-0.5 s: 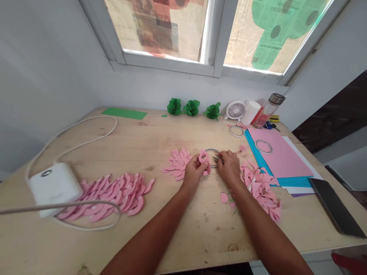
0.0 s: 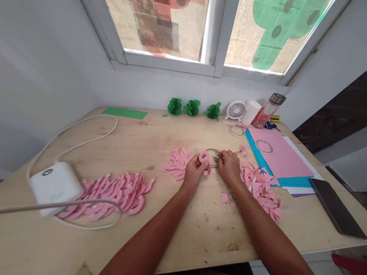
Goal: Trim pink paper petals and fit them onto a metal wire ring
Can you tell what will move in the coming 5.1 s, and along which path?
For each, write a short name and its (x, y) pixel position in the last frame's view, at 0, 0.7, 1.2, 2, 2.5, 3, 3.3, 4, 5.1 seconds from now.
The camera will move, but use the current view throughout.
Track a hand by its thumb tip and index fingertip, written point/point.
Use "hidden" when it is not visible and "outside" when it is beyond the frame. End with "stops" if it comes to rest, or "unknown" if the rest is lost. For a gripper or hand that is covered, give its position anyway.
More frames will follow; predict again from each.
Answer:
curved pink paper petal: (205, 160) (205, 160) (205, 161) (205, 161) (205, 160) (205, 160) (205, 161) (205, 160) (214, 172)
left hand: (210, 163)/(207, 158) (210, 163)/(207, 158) (210, 163)/(208, 158) (210, 163)/(207, 157) (210, 163)/(207, 157) (209, 163)/(208, 158) (209, 163)/(208, 156) (209, 162)/(207, 156) (210, 172)/(220, 165)

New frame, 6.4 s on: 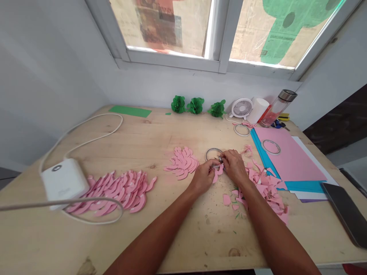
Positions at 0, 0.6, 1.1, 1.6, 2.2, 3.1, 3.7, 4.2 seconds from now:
curved pink paper petal: (218, 173) (218, 173) (218, 173) (217, 170) (206, 159) (204, 157) (205, 158) (205, 161)
left hand: (213, 172)/(223, 166) (213, 172)/(222, 167) (213, 171)/(222, 168) (213, 170)/(220, 162) (205, 162)/(202, 151) (203, 158)/(199, 149) (208, 158)/(205, 151) (209, 159)/(206, 157)
right hand: (223, 158)/(221, 159) (222, 157)/(221, 159) (222, 157)/(221, 159) (227, 153)/(226, 154) (216, 158)/(216, 161) (211, 163)/(210, 165) stops

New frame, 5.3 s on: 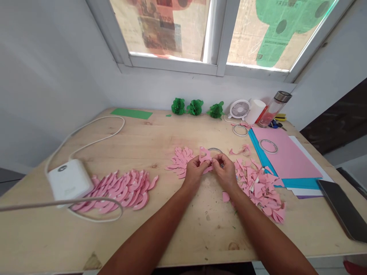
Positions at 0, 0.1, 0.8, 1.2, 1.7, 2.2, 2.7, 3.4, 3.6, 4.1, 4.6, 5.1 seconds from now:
curved pink paper petal: (206, 159) (206, 159) (206, 159) (207, 159) (211, 157) (208, 159) (208, 160) (223, 175) stops
left hand: (211, 161)/(211, 160) (212, 161)/(211, 161) (211, 163)/(209, 164) (211, 163)/(209, 164) (208, 158)/(210, 159) (210, 159)/(208, 162) (206, 157)/(205, 161) (220, 177)/(222, 181) (220, 178)/(221, 182) (218, 177)/(218, 180) stops
right hand: (214, 160)/(213, 161) (214, 160)/(213, 161) (213, 161)/(211, 162) (214, 161)/(212, 161) (215, 158)/(215, 161) (213, 159)/(212, 162) (230, 152)/(226, 153) (225, 159)/(219, 158) stops

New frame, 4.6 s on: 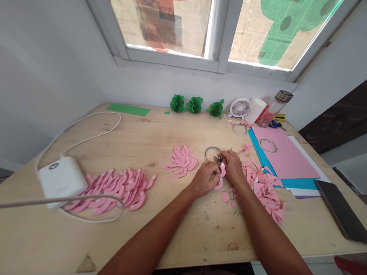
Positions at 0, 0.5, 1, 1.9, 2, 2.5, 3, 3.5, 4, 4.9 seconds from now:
curved pink paper petal: (222, 174) (222, 174) (222, 174) (222, 174) (222, 173) (222, 174) (197, 165) (128, 196) hidden hidden
left hand: (217, 176)/(217, 180) (217, 176)/(217, 179) (217, 176)/(217, 179) (217, 175)/(218, 179) (217, 175)/(217, 179) (219, 175)/(220, 178) (192, 164)/(192, 168) (126, 195)/(125, 188) (129, 198)/(131, 191) (177, 170)/(178, 166)

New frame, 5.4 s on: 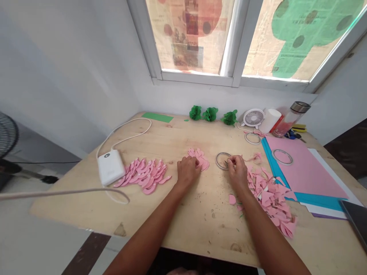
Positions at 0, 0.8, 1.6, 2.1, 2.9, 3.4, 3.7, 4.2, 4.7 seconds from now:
curved pink paper petal: hidden (218, 164) (219, 169) (215, 173) (216, 178) (217, 179) (217, 178) (215, 173) (215, 179)
left hand: (199, 166)/(198, 166) (214, 174)/(216, 173) (216, 174)/(216, 176) (211, 163)/(211, 164) (216, 167)/(216, 169) stops
right hand: (230, 161)/(229, 162) (221, 161)/(221, 164) (221, 162)/(221, 164) (216, 165)/(217, 167) stops

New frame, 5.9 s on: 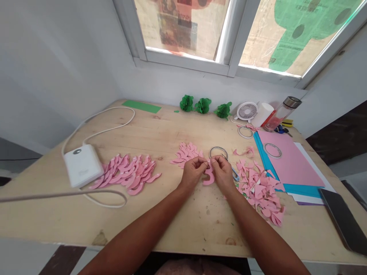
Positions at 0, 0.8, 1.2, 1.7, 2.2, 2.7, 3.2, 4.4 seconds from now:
curved pink paper petal: (210, 175) (211, 170) (210, 167) (209, 168) (211, 176) (213, 176) hidden hidden
small thread snips: (235, 175) (235, 175) (235, 175) (235, 175) (231, 172) (257, 166) (275, 164) (274, 185)
left hand: (209, 165)/(208, 166) (208, 163)/(208, 162) (208, 164)/(207, 166) (207, 165)/(206, 167) (206, 172)/(206, 171) (210, 170)/(212, 170) (225, 164)/(225, 166) (221, 178)/(229, 176)
right hand: (212, 160)/(211, 163) (213, 160)/(212, 163) (224, 156)/(221, 159) (230, 156)/(228, 156) (228, 169)/(231, 166) (239, 160)/(240, 158) (246, 158)/(246, 154) (239, 165)/(233, 164)

